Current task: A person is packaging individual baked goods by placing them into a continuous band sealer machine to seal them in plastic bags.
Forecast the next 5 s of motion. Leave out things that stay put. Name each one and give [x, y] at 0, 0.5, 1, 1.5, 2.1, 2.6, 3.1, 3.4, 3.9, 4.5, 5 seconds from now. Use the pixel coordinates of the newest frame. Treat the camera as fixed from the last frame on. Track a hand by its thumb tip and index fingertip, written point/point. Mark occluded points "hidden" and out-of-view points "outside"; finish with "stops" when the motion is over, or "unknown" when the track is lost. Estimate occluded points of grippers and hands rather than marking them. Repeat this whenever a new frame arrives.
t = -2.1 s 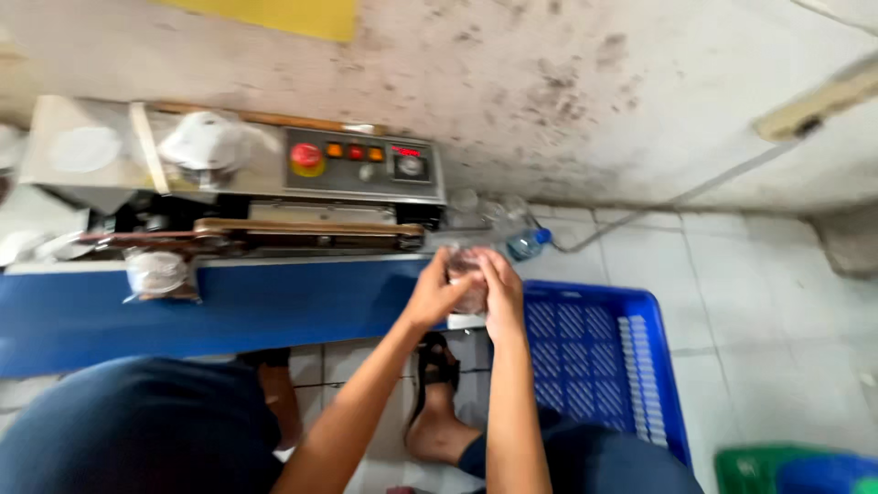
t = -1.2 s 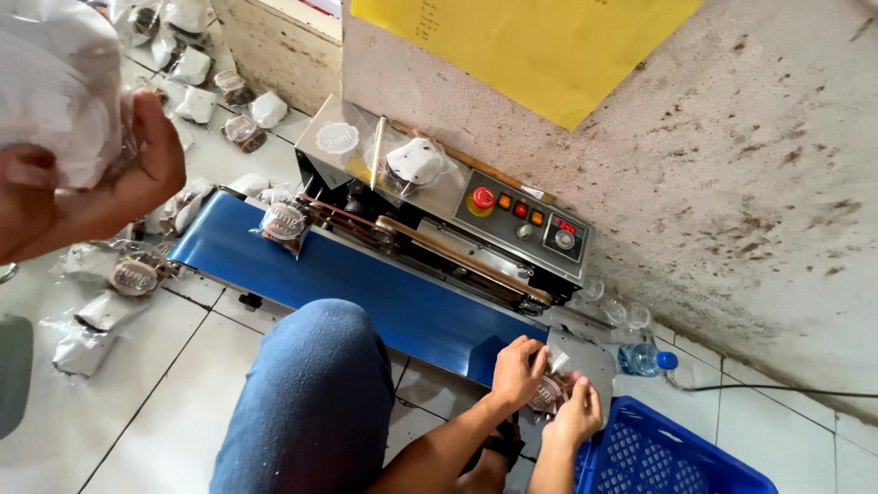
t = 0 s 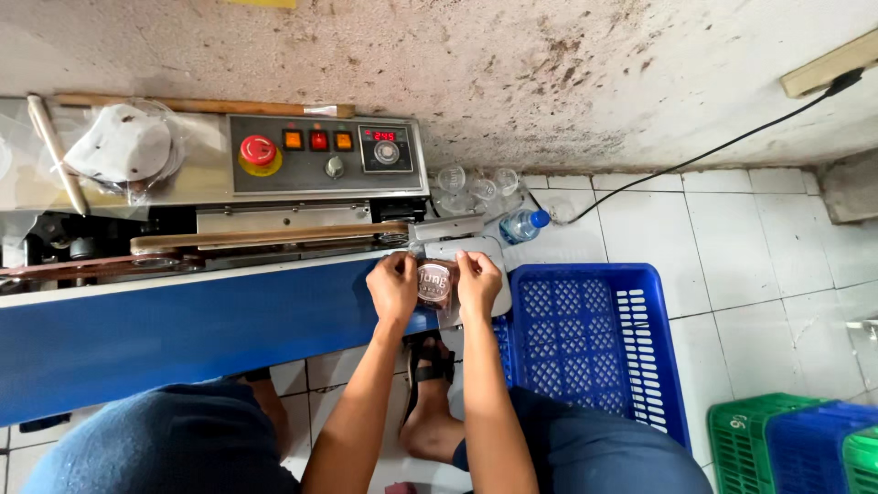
brown pastry in clear logo bag: [434, 283] [418, 265] [382, 278] [317, 401] stops
bagged pastry in chocolate-spotted white paper: [121, 144] [121, 144] [121, 144] [133, 128] [537, 281] [588, 440] [574, 360] [514, 408] [523, 387] [531, 381] [535, 368]
left hand: [406, 258]/[413, 260] [390, 248]/[396, 249] [362, 245]/[362, 247] [163, 167]/[82, 110] [493, 308]/[570, 232] [541, 460]/[605, 431] outside/[558, 285] [550, 381]/[550, 340] [535, 355]/[531, 371] [540, 357]/[542, 361] [558, 379]/[502, 387]
right hand: [460, 253]/[462, 255] [442, 237]/[445, 238] [445, 229]/[447, 232] [460, 279]/[457, 274] [761, 316]/[693, 247] [775, 482]/[750, 488] [710, 343]/[696, 366] [613, 381]/[633, 406] [580, 351]/[604, 371] [572, 367]/[593, 377] [576, 417]/[615, 384]

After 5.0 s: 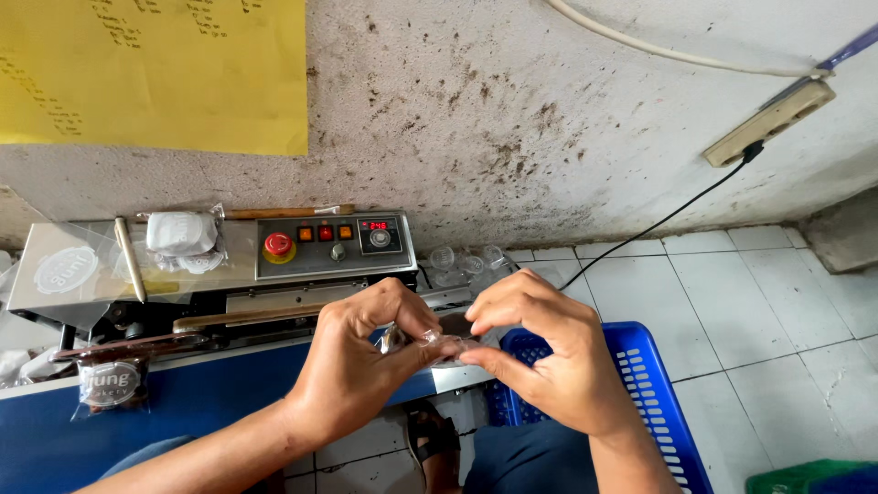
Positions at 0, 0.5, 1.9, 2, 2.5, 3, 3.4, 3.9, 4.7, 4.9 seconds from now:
bagged pastry in chocolate-spotted white paper: [446, 343] [437, 340] [425, 348] [424, 354] [403, 332] [436, 324] [430, 317] [454, 321] [619, 354] [608, 353]
left hand: [458, 347]/[422, 350] [456, 360]/[419, 337] [408, 327]/[394, 328] [415, 331]/[402, 324] [411, 301]/[406, 306] [420, 319]/[415, 300] [390, 305]/[376, 315] [415, 321]/[416, 274] [475, 219]/[476, 229] [510, 232]/[499, 228]
right hand: [458, 357]/[478, 336] [462, 316]/[468, 319] [449, 319]/[450, 334] [444, 324]/[447, 340] [449, 324]/[439, 316] [447, 304]/[451, 316] [460, 294]/[464, 309] [479, 282]/[484, 295] [536, 232]/[533, 243] [552, 225]/[550, 230]

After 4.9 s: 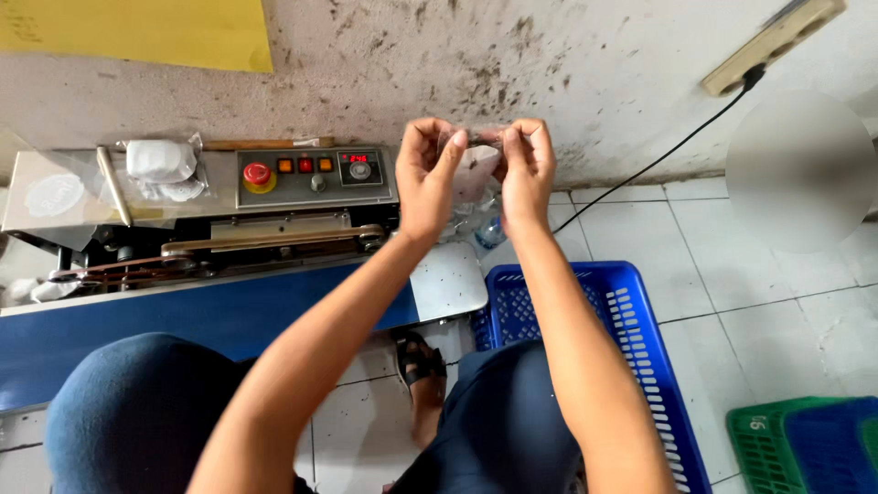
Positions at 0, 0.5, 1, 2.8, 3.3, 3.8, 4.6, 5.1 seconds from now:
bagged pastry in chocolate-spotted white paper: [473, 167] [379, 177] [372, 204] hidden [53, 351] stops
bagged pastry in white paper: hidden hidden hidden hidden hidden [394, 291] [398, 247] [395, 242]
left hand: [462, 132]/[452, 130] [399, 229]/[403, 228] [383, 251]/[388, 253] [323, 249]/[329, 254] [350, 251]/[354, 254] [430, 299]/[425, 273] [392, 255]/[398, 245] [388, 250]/[389, 250]
right hand: [508, 129]/[505, 133] [444, 209]/[442, 212] [433, 251]/[432, 251] unknown

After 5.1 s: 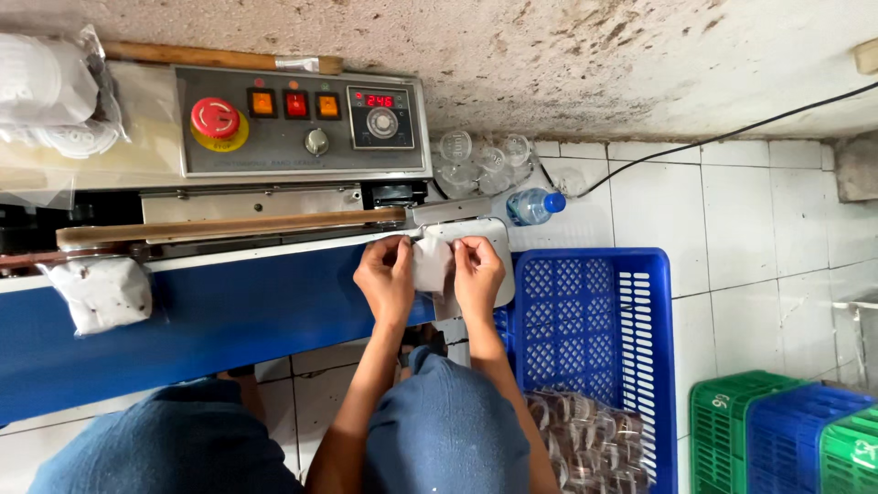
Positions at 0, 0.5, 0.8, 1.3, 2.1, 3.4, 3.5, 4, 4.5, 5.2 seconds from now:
bagged pastry in white paper: [431, 263] [404, 246] [425, 261] [168, 326] stops
yellow-brown pastry in clear logo bag: hidden hidden hidden hidden [606, 426] [439, 274] [435, 272] [442, 268] [436, 260] [415, 254]
left hand: [403, 241]/[405, 240] [385, 238]/[390, 241] [372, 237]/[372, 240] [327, 247]/[322, 253] [459, 271]/[460, 277] [414, 251]/[424, 241] [411, 250]/[419, 238] [420, 244]/[424, 238] [410, 231]/[412, 233] [378, 232]/[383, 230]
right hand: [461, 244]/[458, 245] [447, 237]/[445, 238] [429, 229]/[430, 231] [537, 315]/[545, 304] [611, 413]/[609, 418] [469, 248]/[487, 270] [465, 244]/[482, 263] [451, 241]/[455, 243] [465, 232]/[469, 239] [439, 214]/[446, 221]

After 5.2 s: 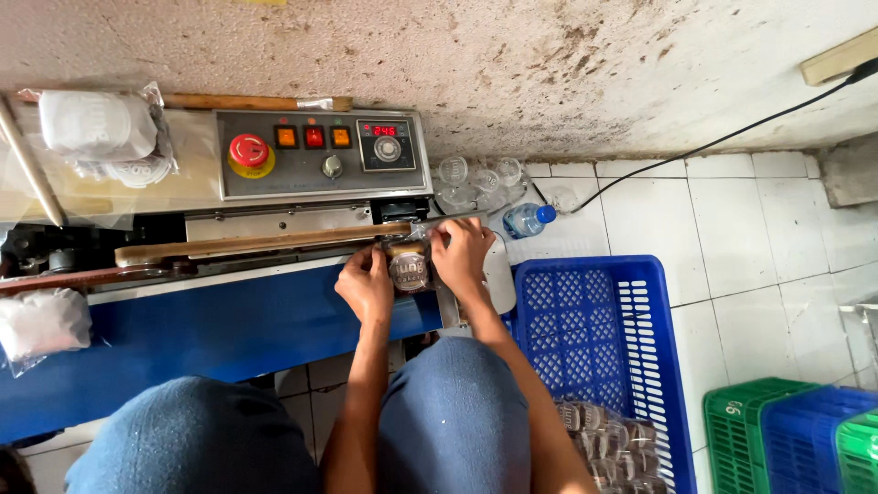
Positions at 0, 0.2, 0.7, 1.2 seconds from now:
yellow-brown pastry in clear logo bag: [409, 268] [399, 269] [371, 268] [339, 283]
dark pastry in clear logo bag: [476, 307] [476, 307] [496, 303] [511, 340]
left hand: [375, 250]/[379, 249] [367, 251]/[370, 249] [401, 259]/[402, 274] [442, 270]/[436, 250]
right hand: [430, 232]/[436, 238] [421, 232]/[428, 234] [471, 296]/[490, 281] [477, 280]/[479, 258]

